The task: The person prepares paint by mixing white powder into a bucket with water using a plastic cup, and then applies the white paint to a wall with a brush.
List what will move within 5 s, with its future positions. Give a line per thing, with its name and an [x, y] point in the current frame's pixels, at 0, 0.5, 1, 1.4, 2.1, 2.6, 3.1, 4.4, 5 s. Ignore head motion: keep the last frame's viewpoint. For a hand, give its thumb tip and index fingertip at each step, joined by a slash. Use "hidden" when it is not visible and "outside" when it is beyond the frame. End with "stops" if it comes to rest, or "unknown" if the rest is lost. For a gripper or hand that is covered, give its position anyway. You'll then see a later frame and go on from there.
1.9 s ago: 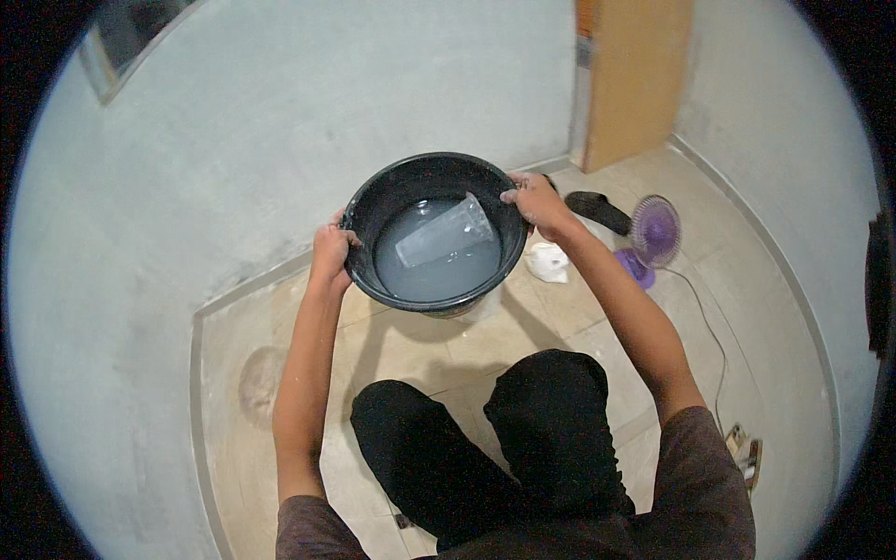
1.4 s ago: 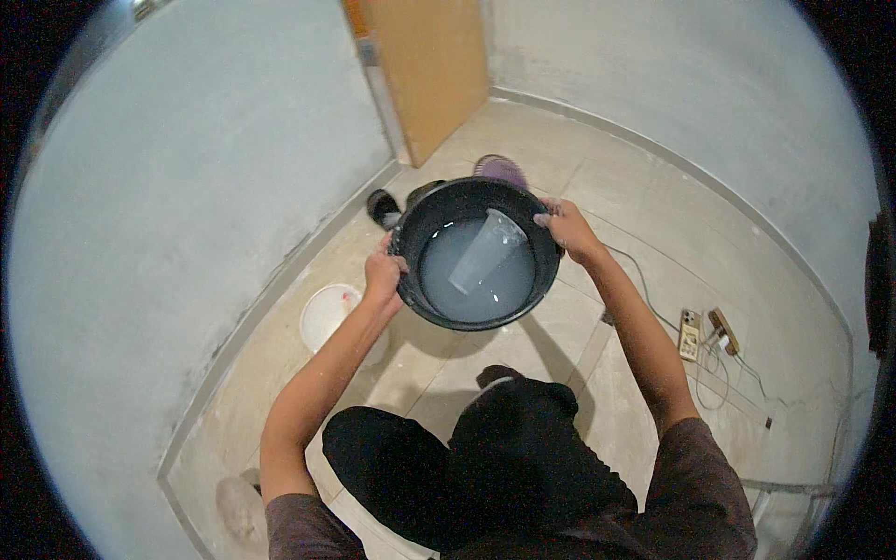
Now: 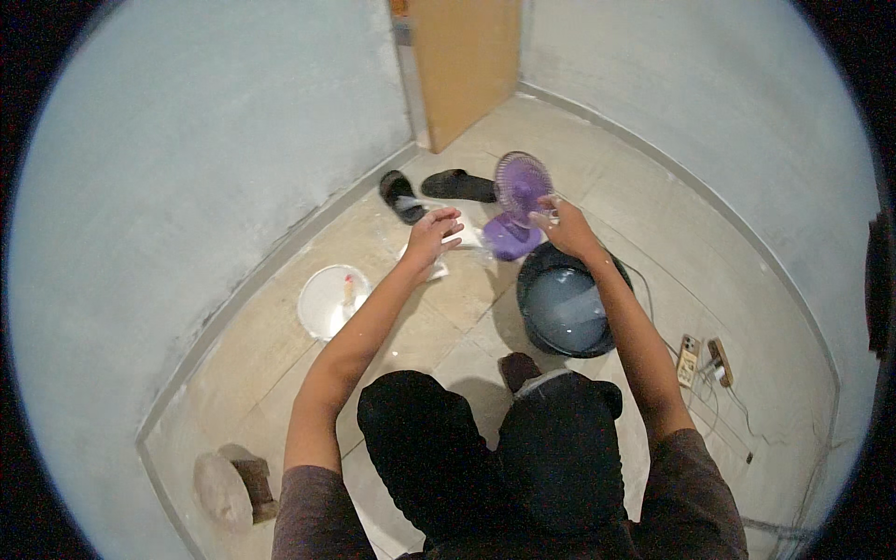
white paint bucket: [337, 304] [337, 304] [332, 309] [316, 296] [294, 297] [267, 305] stops
paintbrush with red-tipped wooden handle: [347, 293] [347, 293] [341, 301] [331, 290] [311, 295] [284, 306] hidden [296, 294] [296, 294]
small round wooden stool: [228, 490] [228, 490] [228, 490] [228, 490] [228, 490] [228, 490] [228, 490] [250, 420] [301, 409]
left hand: [451, 221]/[455, 213] [316, 300]/[301, 292] [314, 337]/[304, 330] [296, 321]/[291, 313] [278, 312]/[273, 301] [248, 327]/[240, 321] [191, 483]/[180, 488] [234, 442]/[216, 432] [261, 420]/[260, 410]
right hand: [534, 219]/[543, 204] [375, 266]/[379, 250] [357, 296]/[357, 285] [347, 284]/[337, 263] [323, 277]/[322, 272] [283, 279]/[279, 275] [196, 416]/[193, 407] [256, 381]/[243, 368] [309, 367]/[296, 351]

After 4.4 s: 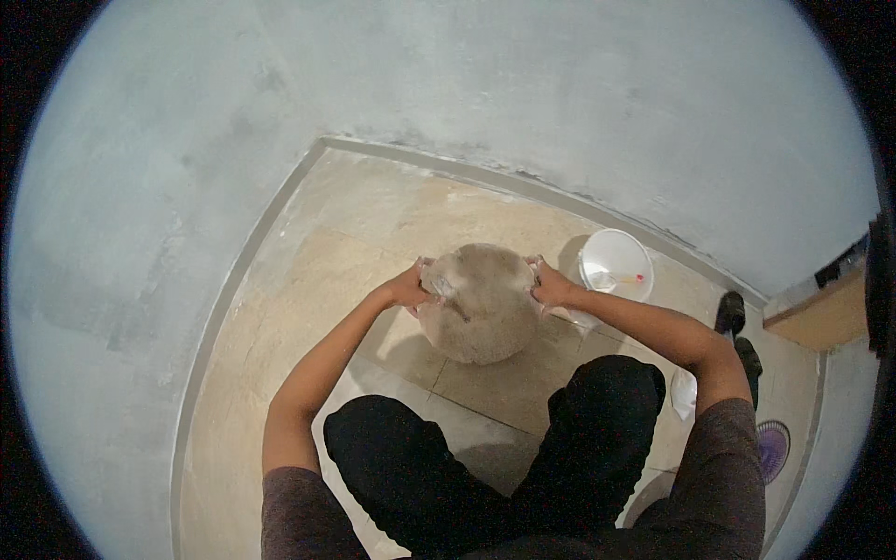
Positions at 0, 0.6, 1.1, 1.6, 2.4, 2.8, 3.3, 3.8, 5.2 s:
white paint bucket: [613, 270] [613, 270] [613, 270] [611, 276] [617, 259] [608, 223] [619, 208] [602, 226] [589, 222]
paintbrush with red-tipped wooden handle: [619, 279] [619, 279] [619, 279] [617, 276] [619, 265] [613, 235] [624, 220] [611, 234] [603, 232]
small round wooden stool: [479, 302] [526, 356] [532, 379] [531, 375] [531, 375] [531, 375] [531, 375] [531, 375] [538, 362]
left hand: [446, 300]/[436, 263] [488, 316]/[493, 304] [492, 338]/[493, 334] [556, 282]/[552, 264] [584, 243]/[582, 230] [579, 220]/[570, 198] [575, 249]/[562, 256] [582, 227]/[564, 233] [516, 312]/[518, 294]
right hand: [525, 290]/[525, 263] [576, 350]/[580, 322] [583, 373]/[584, 340] [633, 274]/[645, 260] [641, 258]/[640, 245] [633, 227]/[631, 216] [646, 216]/[643, 201] [630, 232]/[630, 215] [544, 303]/[532, 294]

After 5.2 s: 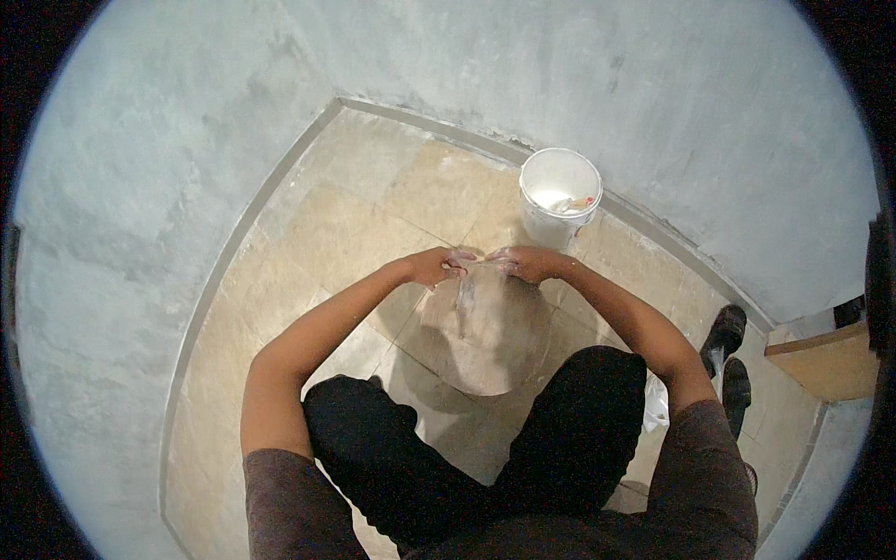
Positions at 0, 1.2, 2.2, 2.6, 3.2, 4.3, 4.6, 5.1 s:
white paint bucket: [560, 193] [556, 194] [553, 211] [552, 205] [554, 212] [563, 125] [560, 81] [539, 80]
paintbrush with red-tipped wooden handle: [574, 206] [572, 199] [565, 220] [565, 213] [564, 219] [585, 135] [581, 98] [543, 99]
small round wooden stool: [484, 329] [474, 400] hidden hidden hidden hidden hidden hidden
left hand: [467, 275]/[477, 258] [526, 180]/[500, 154] [516, 206]/[528, 177] [520, 197]/[525, 168] [524, 204]/[534, 172] [519, 106]/[505, 96] [512, 88]/[506, 51] [491, 92]/[475, 68]
right hand: [498, 270]/[491, 260] [576, 179]/[603, 174] [580, 227]/[581, 233] [582, 214]/[583, 218] [581, 225]/[587, 222] [619, 124]/[611, 121] [623, 99]/[621, 90] [557, 108]/[565, 103]

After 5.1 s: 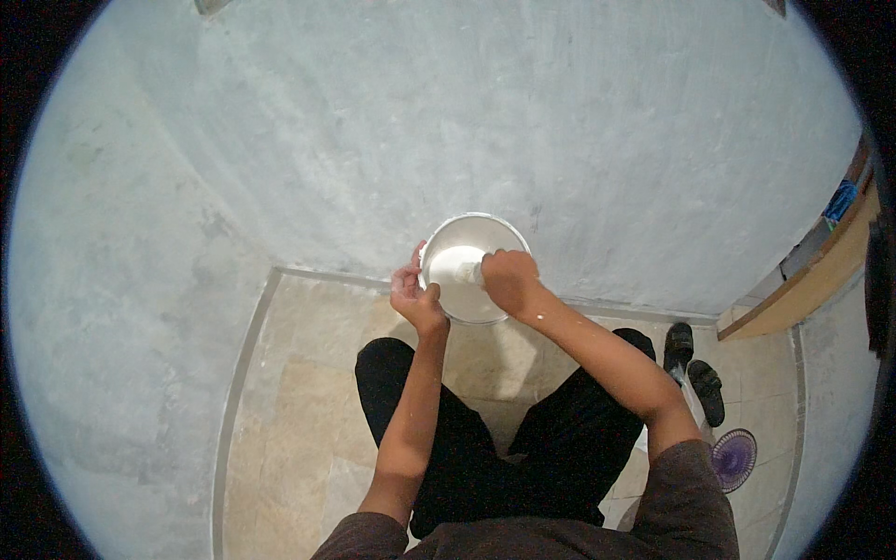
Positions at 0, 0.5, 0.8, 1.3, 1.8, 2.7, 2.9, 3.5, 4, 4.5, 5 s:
paintbrush with red-tipped wooden handle: [477, 273] [478, 281] [497, 266] [517, 274] [534, 232] [543, 234] [546, 228] [539, 229] [538, 236] [537, 242] [552, 181]
right hand: [491, 279]/[495, 269] [496, 292]/[502, 279] [516, 279]/[526, 269] [523, 262]/[529, 259] [560, 234]/[559, 231] [552, 246]/[549, 234] [554, 242]/[549, 227] [551, 246]/[542, 230] [550, 252]/[542, 238] [551, 257]/[542, 245] [566, 218]/[559, 195]

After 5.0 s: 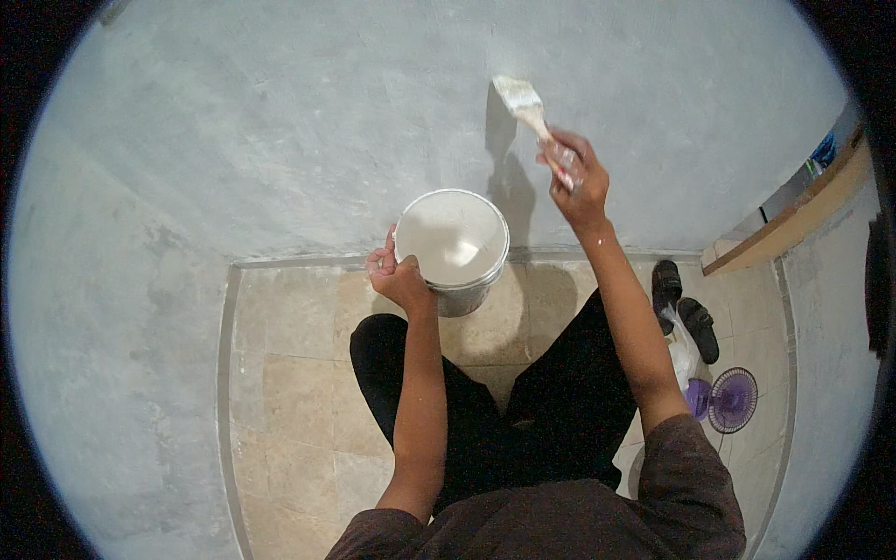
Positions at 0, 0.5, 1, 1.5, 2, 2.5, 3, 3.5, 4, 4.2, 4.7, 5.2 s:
paintbrush with red-tipped wooden handle: [535, 120] [527, 172] [545, 179] [561, 88] [528, 148] [521, 142] [537, 54] [511, 186] [534, 60] [520, 193] [559, 57] [523, 223]
right hand: [553, 162]/[546, 136] [538, 182]/[527, 171] [559, 193]/[547, 178] [581, 112]/[572, 95] [542, 156]/[532, 142] [533, 179]/[523, 168] [549, 60]/[540, 52] [524, 203]/[514, 196] [548, 97]/[539, 88] [529, 221]/[520, 208] [570, 72]/[563, 63] [528, 240]/[523, 229]

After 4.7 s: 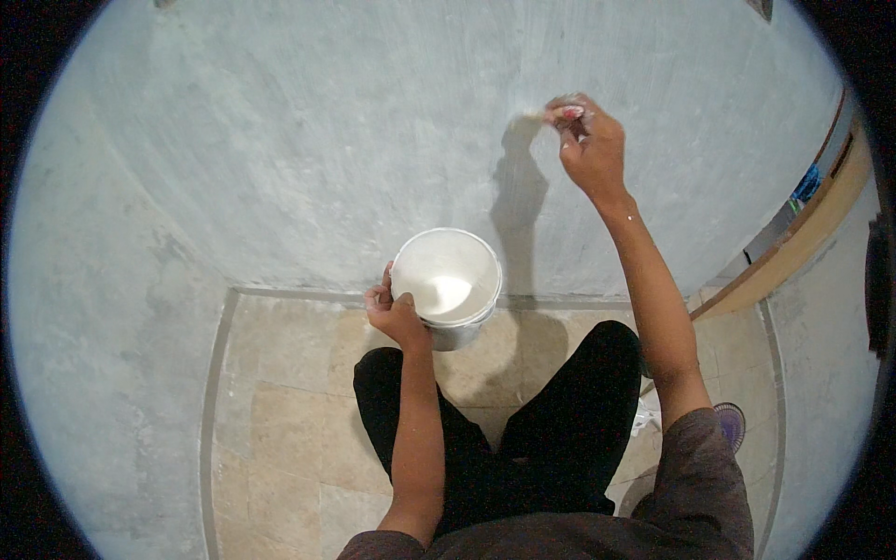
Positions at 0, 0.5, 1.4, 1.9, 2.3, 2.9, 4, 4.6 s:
paintbrush with red-tipped wooden handle: [552, 116] [513, 270] [516, 254] [543, 117] [517, 219] [498, 184] [533, 177] [437, 294]
right hand: [560, 130]/[554, 122] [517, 285]/[513, 275] [524, 259]/[517, 251] [554, 157]/[543, 145] [525, 226]/[520, 223] [514, 215]/[500, 207] [545, 196]/[540, 189] [445, 296]/[439, 293]

